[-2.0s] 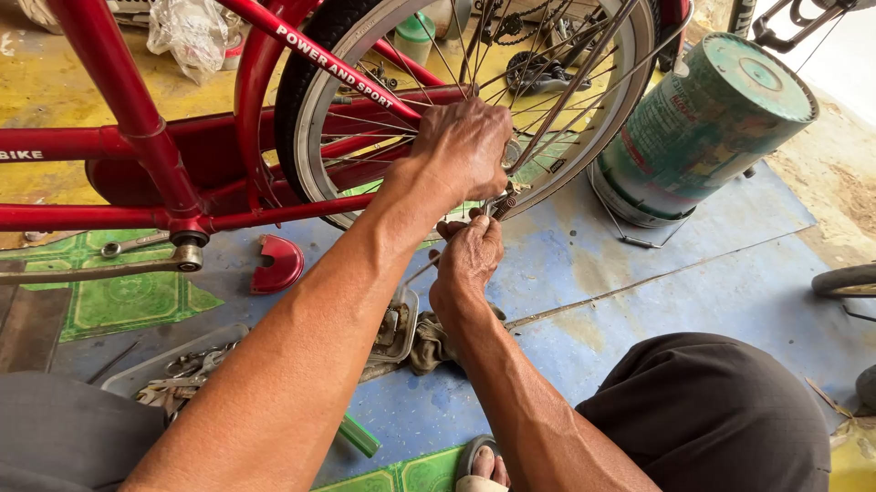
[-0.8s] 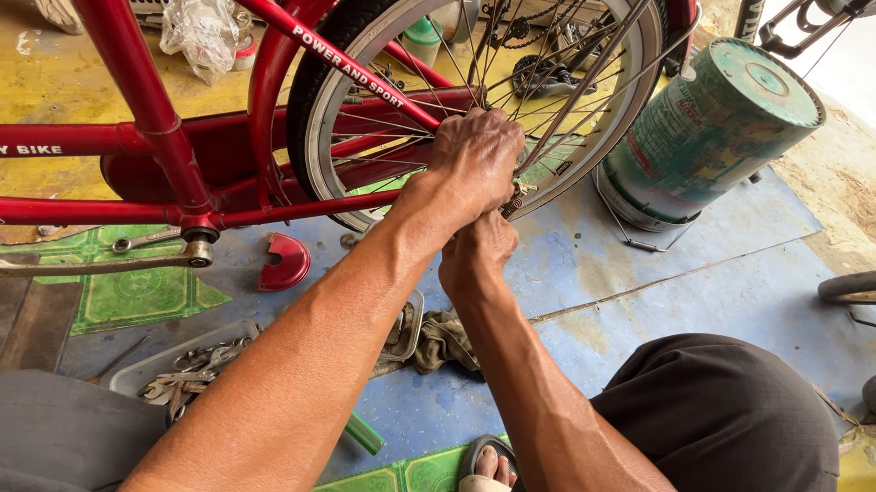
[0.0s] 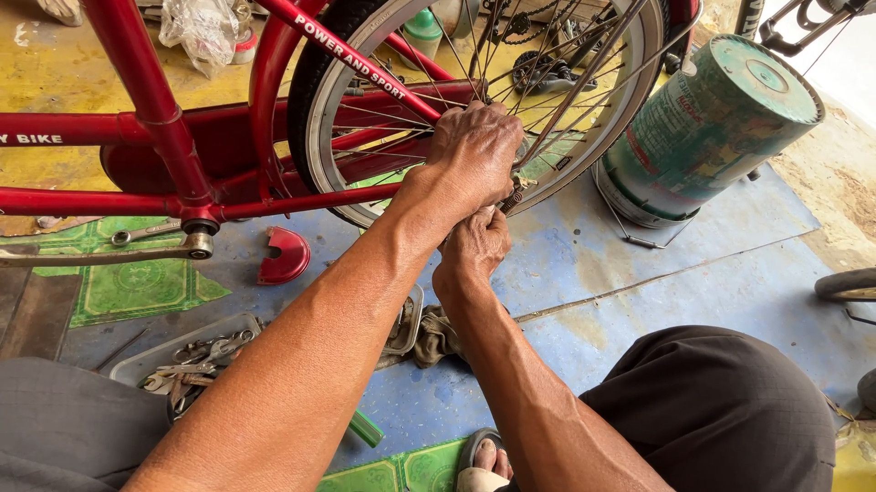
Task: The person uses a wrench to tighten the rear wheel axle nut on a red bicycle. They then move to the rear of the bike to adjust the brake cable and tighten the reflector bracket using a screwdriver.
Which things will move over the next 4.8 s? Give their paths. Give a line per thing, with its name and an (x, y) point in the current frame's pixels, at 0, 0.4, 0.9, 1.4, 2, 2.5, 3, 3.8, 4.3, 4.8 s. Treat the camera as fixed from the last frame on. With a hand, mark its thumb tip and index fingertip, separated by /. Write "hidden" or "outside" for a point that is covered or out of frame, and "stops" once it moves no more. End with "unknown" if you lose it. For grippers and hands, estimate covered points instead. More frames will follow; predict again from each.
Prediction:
silver offset ring wrench: (456, 246) (458, 248) (424, 209) (440, 220) (459, 231) (418, 201) (448, 170) (458, 235) (460, 235) (429, 209)
left hand: (500, 178)/(498, 146) (499, 179)/(502, 148) (486, 157)/(482, 140) (443, 131)/(424, 142) (455, 146)/(426, 139) (452, 138)/(426, 131) (466, 151)/(433, 138) (456, 144)/(433, 134) (461, 144)/(440, 130) (449, 140)/(432, 139)
right hand: (492, 191)/(469, 202) (473, 187)/(472, 192) (485, 183)/(473, 194) (484, 198)/(467, 200) (486, 201)/(493, 195) (484, 189)/(471, 189) (501, 179)/(491, 173) (491, 198)/(488, 196) (489, 198)/(482, 203) (497, 187)/(478, 190)

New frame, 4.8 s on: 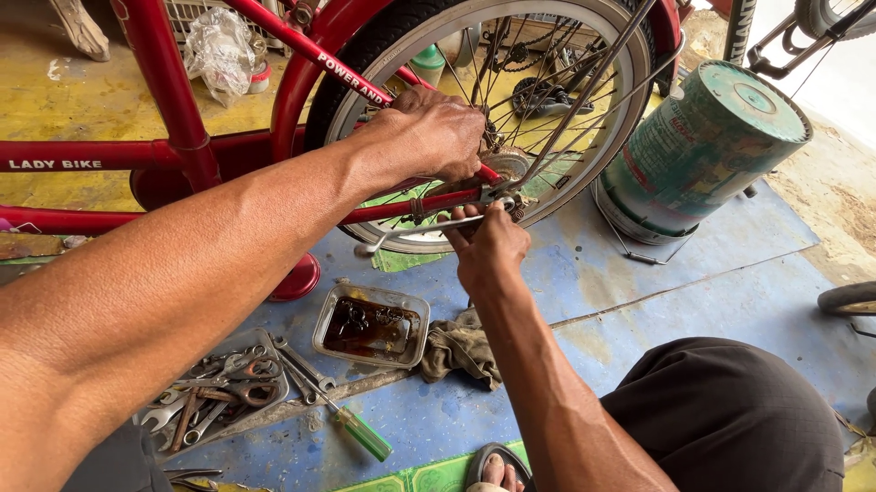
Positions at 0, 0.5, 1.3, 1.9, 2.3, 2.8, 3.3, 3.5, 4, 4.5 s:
silver offset ring wrench: (434, 227) (461, 192) (452, 254) (460, 248) (442, 242) (458, 196) (465, 190) (455, 199) (441, 220) (469, 255)
right hand: (499, 205)/(481, 208) (511, 195)/(501, 193) (495, 218)/(486, 218) (493, 212)/(481, 219) (498, 203)/(477, 209) (510, 198)/(501, 196) (513, 195)/(502, 190) (509, 197)/(499, 195) (514, 209)/(493, 207) (502, 213)/(500, 210)

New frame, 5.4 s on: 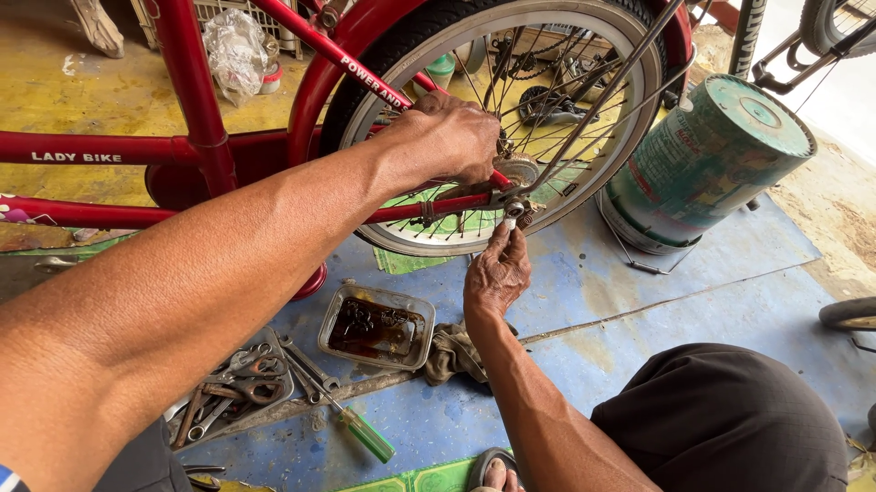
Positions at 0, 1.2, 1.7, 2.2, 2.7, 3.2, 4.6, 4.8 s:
silver offset ring wrench: (497, 260) (472, 198) (474, 214) (460, 250) (467, 269) (481, 265) (486, 254) (473, 260)
right hand: (505, 225)/(497, 227) (517, 201)/(498, 194) (504, 209)/(508, 203) (519, 218)/(505, 220) (517, 225)/(498, 233) (507, 224)/(497, 221) (515, 217)/(497, 210) (516, 217)/(493, 213)

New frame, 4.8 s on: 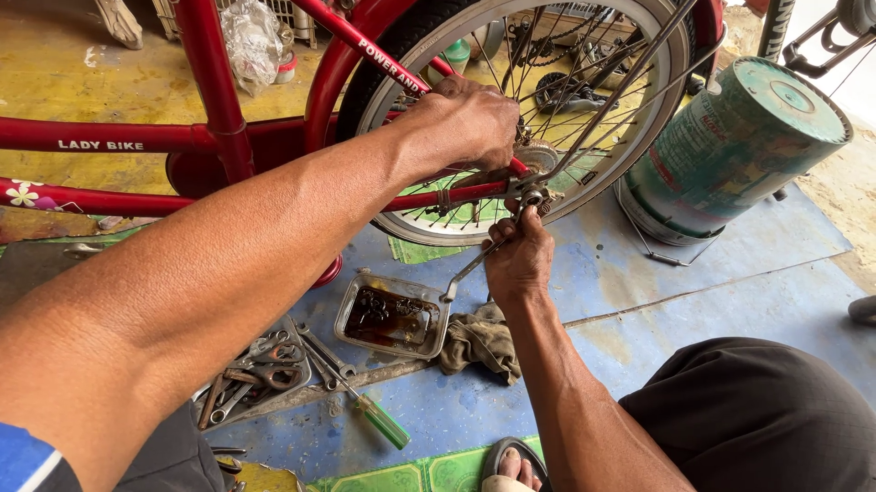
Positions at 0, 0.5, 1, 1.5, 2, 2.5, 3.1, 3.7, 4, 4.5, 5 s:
silver offset ring wrench: (489, 250) (491, 249) (487, 250) (458, 227) (464, 199) (479, 214) (479, 257) (480, 247) (468, 228) (476, 205) (470, 241)
right hand: (532, 206)/(509, 202) (530, 205)/(513, 204) (506, 222)/(509, 215) (502, 207)/(489, 212) (509, 199)/(502, 199) (517, 200)/(522, 201) (528, 219)/(500, 228) (523, 219)/(496, 216) (526, 213)/(492, 204) (517, 195)/(515, 196) (530, 212)/(498, 220)

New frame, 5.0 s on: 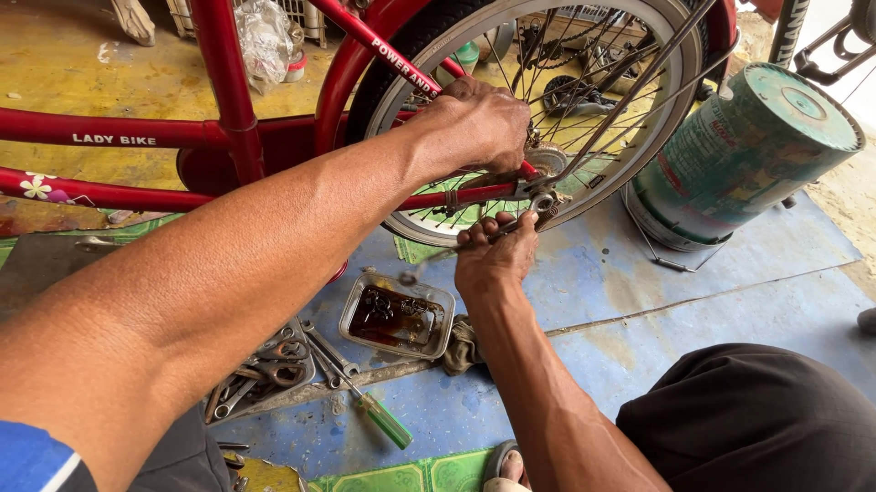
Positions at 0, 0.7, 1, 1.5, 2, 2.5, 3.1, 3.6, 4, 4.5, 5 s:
silver offset ring wrench: (476, 242) (481, 245) (476, 233) (481, 203) (484, 250) (479, 214) (478, 214) (480, 248) (476, 238) (483, 211) (476, 242)
right hand: (537, 214)/(504, 221) (536, 212)/(501, 226) (534, 213)/(502, 215) (537, 200)/(528, 201) (540, 214)/(504, 230) (529, 207)/(520, 210) (532, 205)/(526, 207) (542, 212)/(503, 228) (535, 215)/(508, 221) (533, 202)/(526, 200) (536, 216)/(510, 222)

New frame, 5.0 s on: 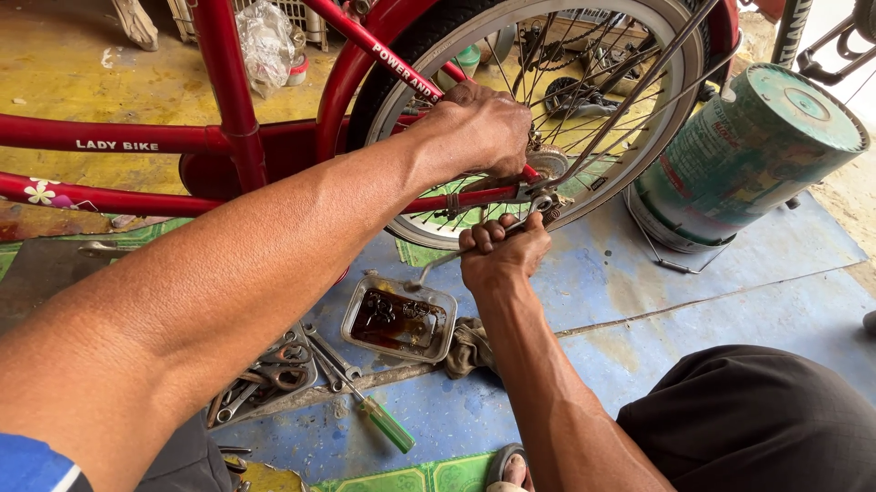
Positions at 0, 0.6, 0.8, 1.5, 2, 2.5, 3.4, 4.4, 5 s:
silver offset ring wrench: (478, 245) (476, 237) (481, 211) (482, 217) (478, 242) (484, 251) (483, 214) (479, 222) (470, 228)
right hand: (538, 218)/(511, 225) (539, 216)/(509, 221) (530, 204)/(530, 206) (534, 204)/(529, 207) (540, 220)/(513, 226) (543, 214)/(506, 231) (529, 203)/(530, 209) (530, 205)/(524, 215) (529, 206)/(516, 215)

